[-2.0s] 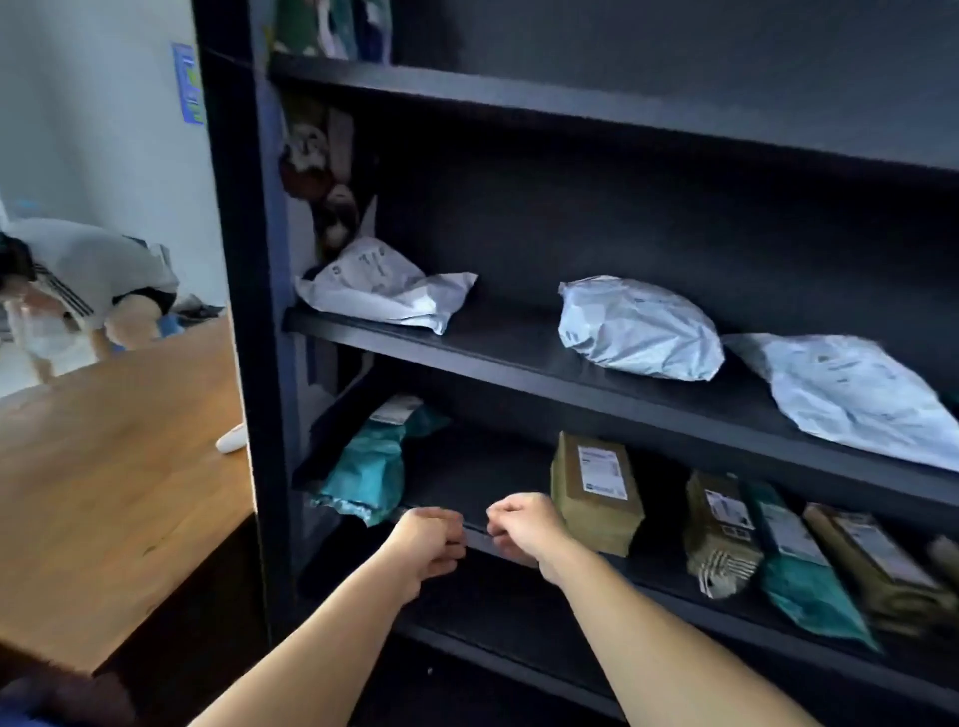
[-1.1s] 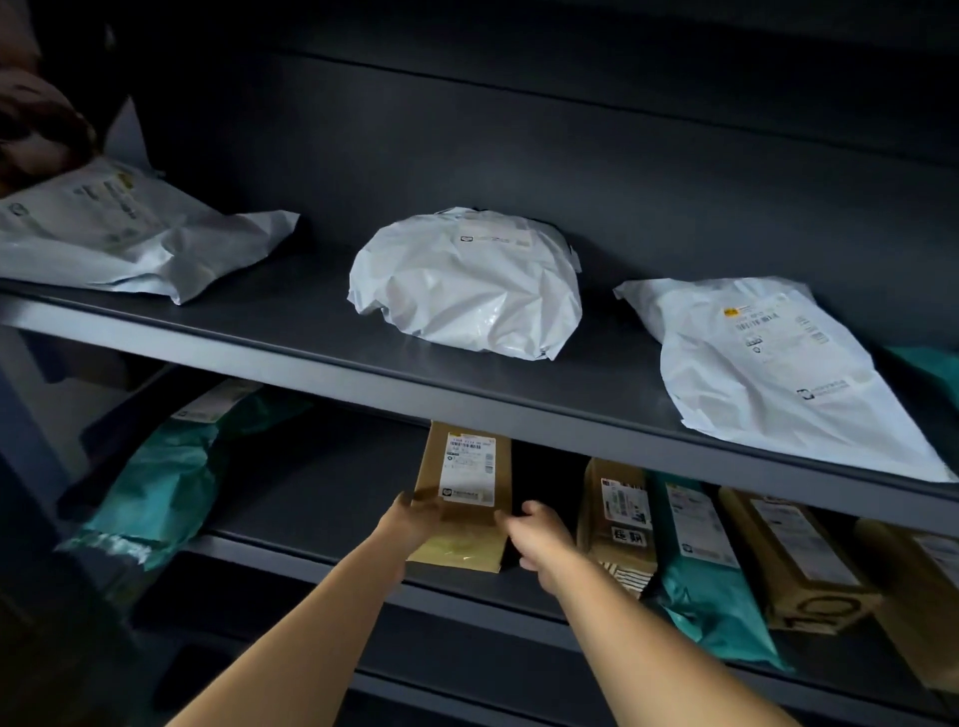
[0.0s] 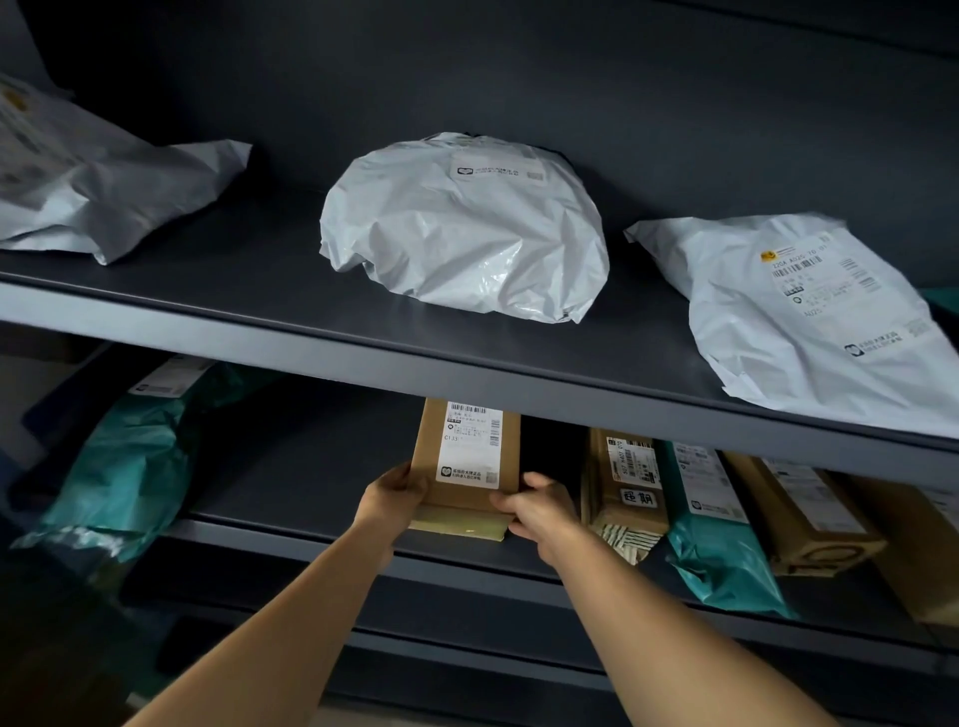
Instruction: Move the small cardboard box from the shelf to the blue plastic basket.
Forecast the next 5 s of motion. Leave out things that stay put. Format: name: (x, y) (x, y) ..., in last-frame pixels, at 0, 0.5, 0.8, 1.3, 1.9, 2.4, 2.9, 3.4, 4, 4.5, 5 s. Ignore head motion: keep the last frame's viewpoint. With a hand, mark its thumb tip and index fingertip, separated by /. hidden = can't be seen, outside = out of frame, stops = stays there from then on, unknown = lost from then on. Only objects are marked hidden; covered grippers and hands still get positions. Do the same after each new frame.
small narrow cardboard box with striped tape: (625, 493) (625, 493) (621, 505) (621, 506) (598, 478) (580, 456) (407, 471) outside outside outside outside
left hand: (425, 483)/(419, 467) (449, 449)/(433, 418) (567, 459)/(557, 429) (614, 493)/(605, 485) (585, 486)/(585, 460) (561, 438)/(543, 422) (368, 500)/(354, 471) outside outside outside outside
right hand: (490, 500)/(522, 477) (509, 471)/(527, 456) (628, 467)/(622, 454) (661, 522)/(647, 502) (629, 492)/(632, 466) (620, 435)/(608, 424) (445, 476)/(439, 474) outside outside outside outside

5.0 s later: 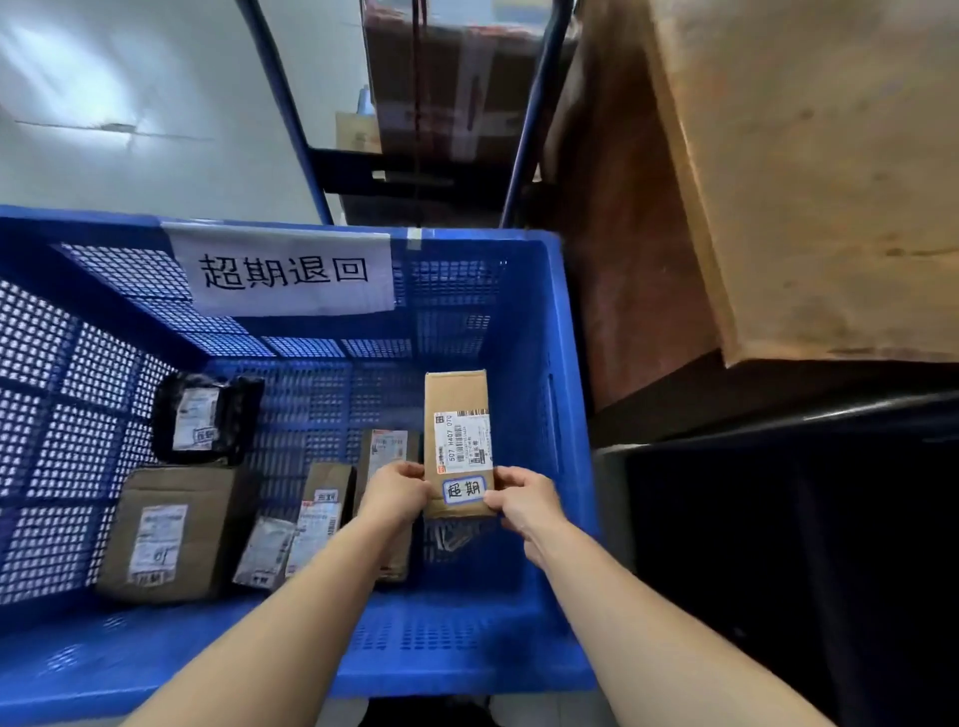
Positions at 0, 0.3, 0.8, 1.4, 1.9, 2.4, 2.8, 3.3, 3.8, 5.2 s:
small narrow cardboard box with striped tape: (458, 447) (456, 471) (447, 505) (442, 525) (442, 525) (442, 525) hidden hidden hidden hidden
left hand: (430, 490)/(432, 477) (431, 507)/(445, 499) (436, 528)/(440, 530) (424, 526)/(434, 530) (447, 477)/(459, 464) (593, 477)/(623, 472) unknown
right hand: (487, 498)/(486, 471) (482, 521)/(466, 500) (461, 533)/(452, 524) (474, 532)/(464, 530) (491, 476)/(485, 478) (699, 459)/(692, 463) unknown

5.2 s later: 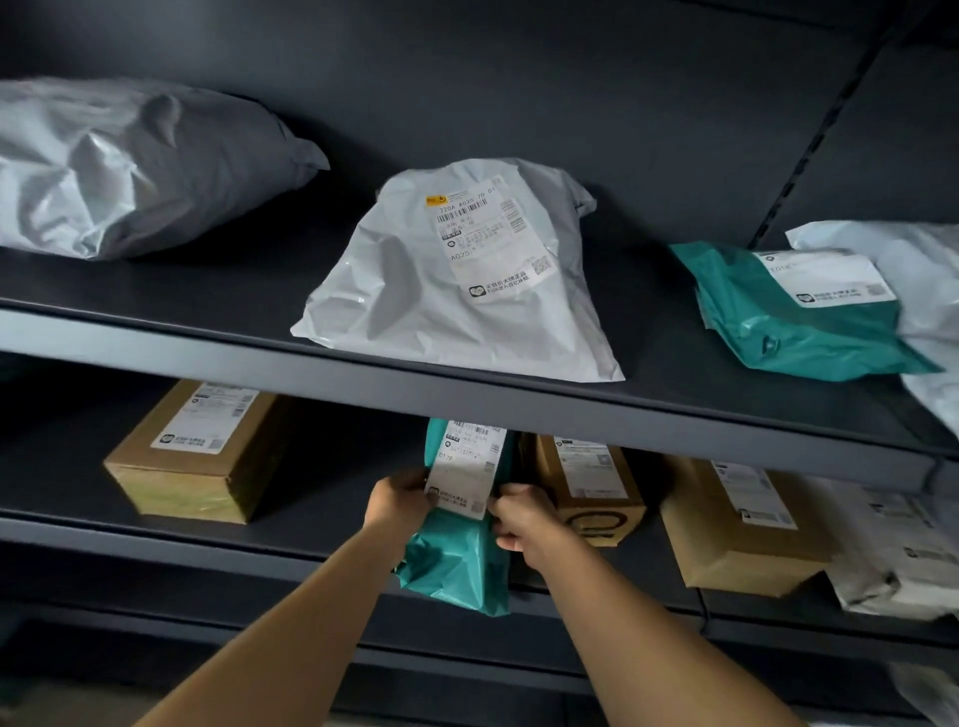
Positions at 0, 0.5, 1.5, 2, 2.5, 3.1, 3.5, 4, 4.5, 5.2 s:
long teal plastic mailer: (462, 510) (451, 498) (450, 492) (450, 492) (450, 492) (450, 492) (450, 492) hidden hidden hidden
small cardboard box marked 10: (587, 484) (587, 484) (576, 496) (576, 489) (477, 490) outside hidden hidden hidden hidden
left hand: (431, 505)/(439, 478) (424, 499)/(419, 482) (543, 502)/(532, 494) (537, 495)/(527, 484) (422, 492)/(403, 476) outside unknown
right hand: (489, 505)/(478, 499) (475, 497)/(466, 483) (610, 512)/(615, 489) (610, 494)/(614, 471) (518, 468)/(527, 443) outside unknown

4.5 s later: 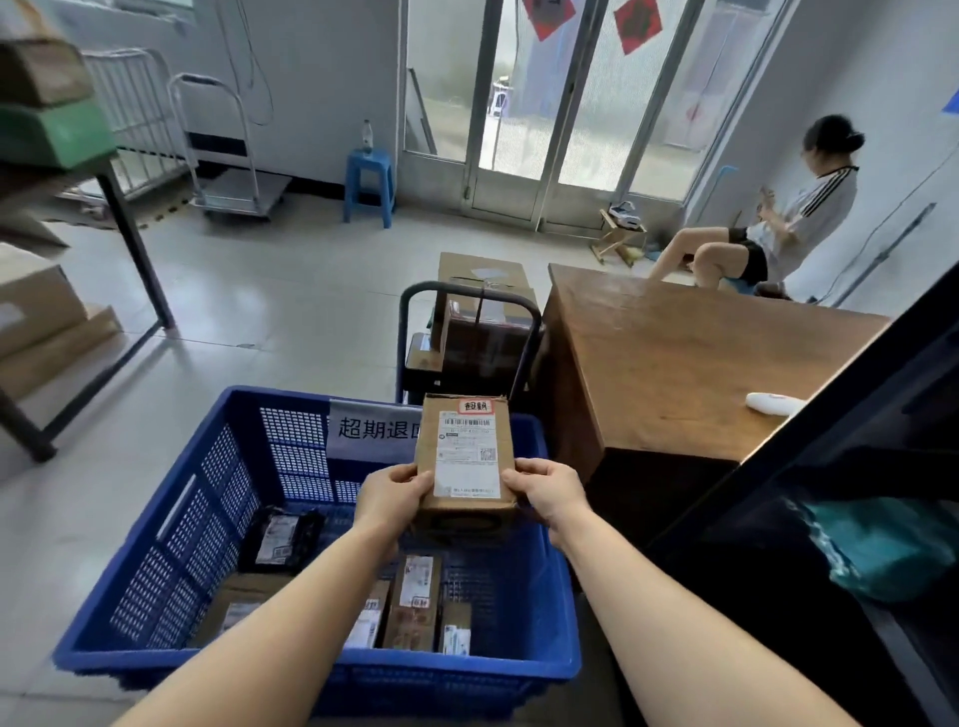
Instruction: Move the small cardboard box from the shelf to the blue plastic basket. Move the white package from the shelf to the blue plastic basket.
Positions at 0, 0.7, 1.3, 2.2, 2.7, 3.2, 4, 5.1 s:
small cardboard box marked 10: (466, 462) (350, 403) (337, 452) (347, 520) (348, 480) (348, 480) hidden hidden
left hand: (433, 469)/(425, 463) (332, 440)/(335, 436) (320, 495)/(319, 490) (334, 565)/(341, 551) (351, 526)/(350, 524) (398, 451)/(403, 449) (593, 443)/(603, 438) unknown
right hand: (500, 476)/(509, 465) (389, 444)/(394, 433) (368, 488)/(370, 482) (344, 556)/(345, 554) (371, 529)/(368, 528) (419, 455)/(412, 450) (622, 463)/(609, 454) unknown

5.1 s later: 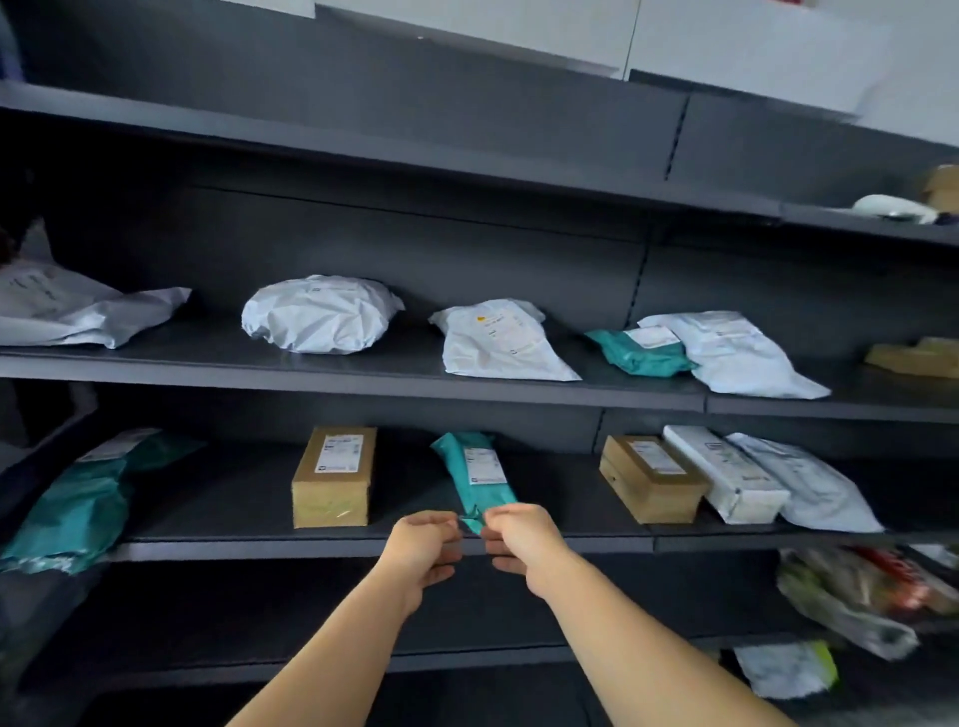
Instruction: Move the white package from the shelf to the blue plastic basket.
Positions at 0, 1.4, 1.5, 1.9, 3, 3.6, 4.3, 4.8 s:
plain brown cardboard box with white label: (652, 477) (672, 454) (672, 459) (664, 472) (645, 479) (625, 482) stops
left hand: (451, 526)/(462, 517) (650, 467)/(652, 468) (651, 469)/(653, 470) (646, 467)/(639, 476) (631, 484)/(622, 472) (709, 460)/(684, 444) (726, 473)/(712, 481) (733, 486)/(708, 488)
right hand: (487, 516)/(481, 514) (691, 459)/(684, 460) (689, 460)/(684, 460) (696, 476)/(688, 468) (686, 478)/(674, 472) (738, 458)/(726, 460) (754, 477)/(748, 482) (760, 470)/(761, 484)

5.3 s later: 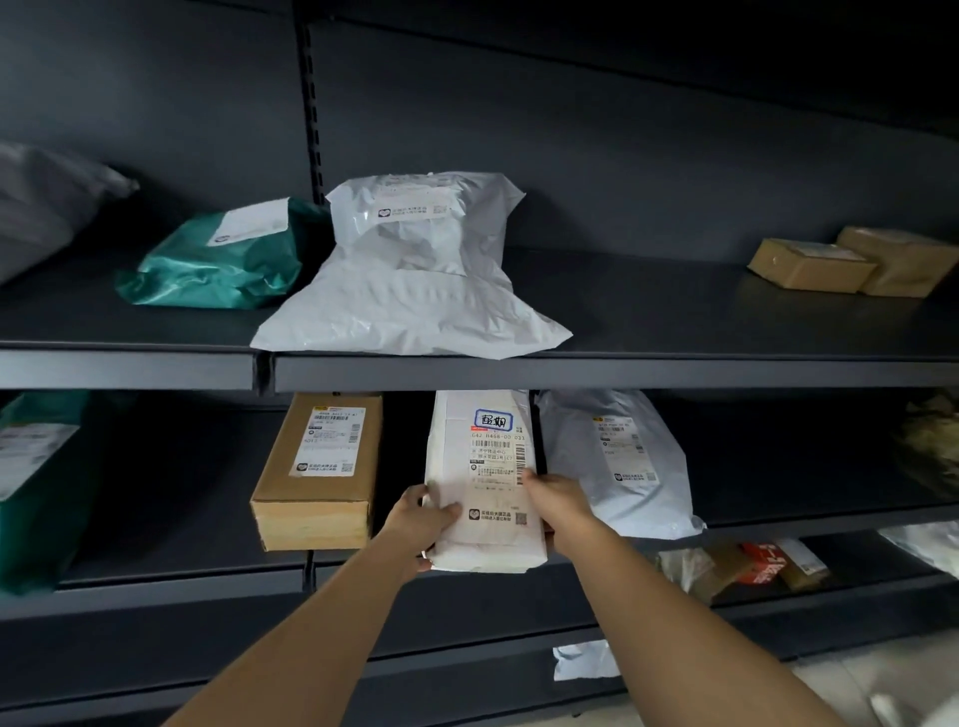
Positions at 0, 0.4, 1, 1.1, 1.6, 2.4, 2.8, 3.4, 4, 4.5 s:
white box-shaped package: (484, 477) (463, 491) (362, 528) (326, 536) (14, 698) hidden hidden hidden hidden hidden
left hand: (460, 507)/(435, 490) (428, 538)/(403, 516) (294, 625)/(273, 589) (250, 652)/(232, 612) outside unknown
right hand: (524, 467)/(515, 490) (504, 491)/(495, 519) (402, 553)/(401, 582) (369, 566)/(371, 589) outside unknown

